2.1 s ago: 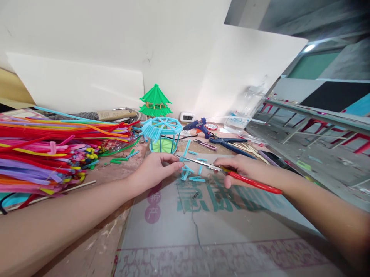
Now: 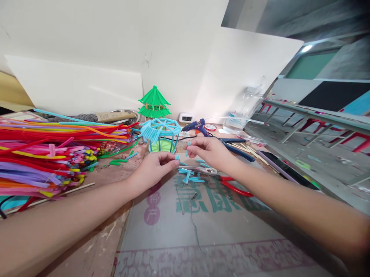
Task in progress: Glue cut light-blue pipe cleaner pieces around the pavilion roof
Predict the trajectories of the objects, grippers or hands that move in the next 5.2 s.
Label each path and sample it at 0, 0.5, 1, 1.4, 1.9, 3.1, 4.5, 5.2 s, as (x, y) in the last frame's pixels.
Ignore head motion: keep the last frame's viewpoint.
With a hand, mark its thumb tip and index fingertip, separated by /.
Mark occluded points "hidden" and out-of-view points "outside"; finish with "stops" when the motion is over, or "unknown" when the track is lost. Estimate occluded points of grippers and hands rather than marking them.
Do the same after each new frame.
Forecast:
longer light-blue pipe cleaner piece: (188, 149) (184, 158) (182, 159) (181, 159) (181, 160) (180, 160) (183, 158) (185, 153)
left hand: (181, 162)/(178, 167) (181, 162)/(180, 166) (181, 164)/(179, 168) (181, 165)/(179, 170) (182, 165)/(180, 167) (182, 164)/(181, 166) (172, 168)/(181, 161) (174, 159)/(180, 163)
right hand: (185, 149)/(186, 153) (179, 160)/(184, 161) (180, 162)/(184, 162) (181, 158)/(181, 156) (181, 158)/(184, 158) (181, 159)/(180, 158) (185, 154)/(189, 156) (183, 156)/(185, 153)

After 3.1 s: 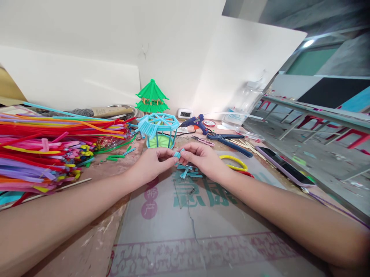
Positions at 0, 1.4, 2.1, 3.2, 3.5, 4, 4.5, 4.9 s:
longer light-blue pipe cleaner piece: (178, 155) (181, 153) (183, 149) (180, 154) (179, 156) stops
left hand: (179, 159)/(179, 161) (170, 163)/(179, 157) (172, 154)/(178, 158) (180, 160)/(181, 160) (180, 159)/(179, 162) (179, 156)/(177, 163) (179, 158)/(178, 163) (180, 159)/(180, 163)
right hand: (179, 154)/(178, 153) (183, 149)/(187, 151) (181, 152)/(183, 148) (177, 155)/(182, 155) stops

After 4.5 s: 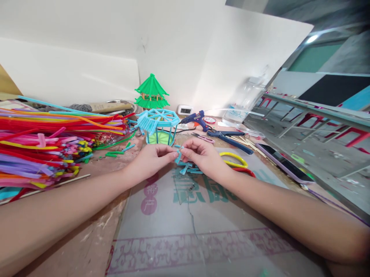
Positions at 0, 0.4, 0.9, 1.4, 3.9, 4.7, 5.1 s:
red and yellow scissors: (227, 161) (227, 161) (227, 161) (227, 161) (221, 159) (221, 160) (219, 162)
right hand: (179, 150)/(182, 151) (179, 150)/(183, 149) (179, 151)/(182, 151) (179, 151)/(182, 151) (230, 167)/(216, 158) (215, 171)/(210, 160) (212, 176)/(210, 167)

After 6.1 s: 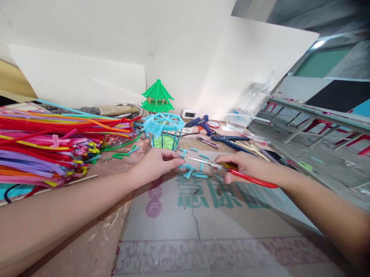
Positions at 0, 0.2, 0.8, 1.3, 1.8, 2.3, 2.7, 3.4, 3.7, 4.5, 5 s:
red and yellow scissors: (224, 168) (224, 168) (225, 169) (229, 161) (224, 161) (206, 156) (226, 160) stops
dark blue hot glue gun: (199, 122) (199, 122) (199, 122) (199, 122) (199, 122) (199, 122) (199, 122) (200, 121) (201, 121) (234, 113) hidden
light-blue pipe cleaner pavilion: (164, 131) (164, 131) (164, 131) (164, 131) (164, 131) (164, 131) (164, 131) (164, 131) (164, 131) (175, 133) (173, 134)
left hand: (185, 162)/(182, 168) (185, 161)/(182, 167) (185, 162)/(182, 168) (186, 163)/(183, 169) (185, 160)/(182, 163) (184, 159)/(184, 155) (184, 156)/(180, 157) (170, 155)/(164, 163) (150, 149)/(146, 142) (166, 149)/(161, 150) (165, 149)/(159, 154)
right hand: (222, 179)/(219, 174) (222, 180)/(219, 174) (222, 181)/(220, 176) (225, 173)/(222, 169) (229, 166)/(215, 155) (210, 169)/(204, 167) (195, 144)/(196, 148) (206, 129)/(207, 123) (203, 127)/(203, 125) (221, 120)/(217, 132) unknown

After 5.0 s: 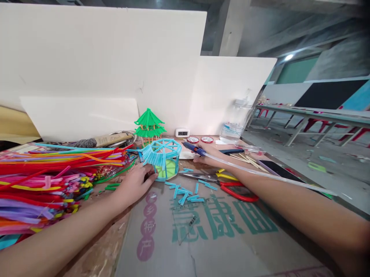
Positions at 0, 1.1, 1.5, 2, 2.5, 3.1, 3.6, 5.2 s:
dark blue hot glue gun: hidden (195, 141) (191, 138) (210, 124) (214, 119) (199, 145) (198, 151) (196, 155)

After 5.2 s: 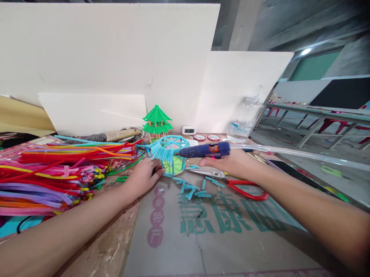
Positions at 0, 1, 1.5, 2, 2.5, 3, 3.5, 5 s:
right hand: (194, 162)/(195, 156) (201, 159)/(195, 153) (200, 159)/(196, 155) (197, 159)/(192, 150) (198, 160)/(193, 152) (198, 157)/(193, 149) (198, 158)/(191, 148) (198, 157)/(197, 152)

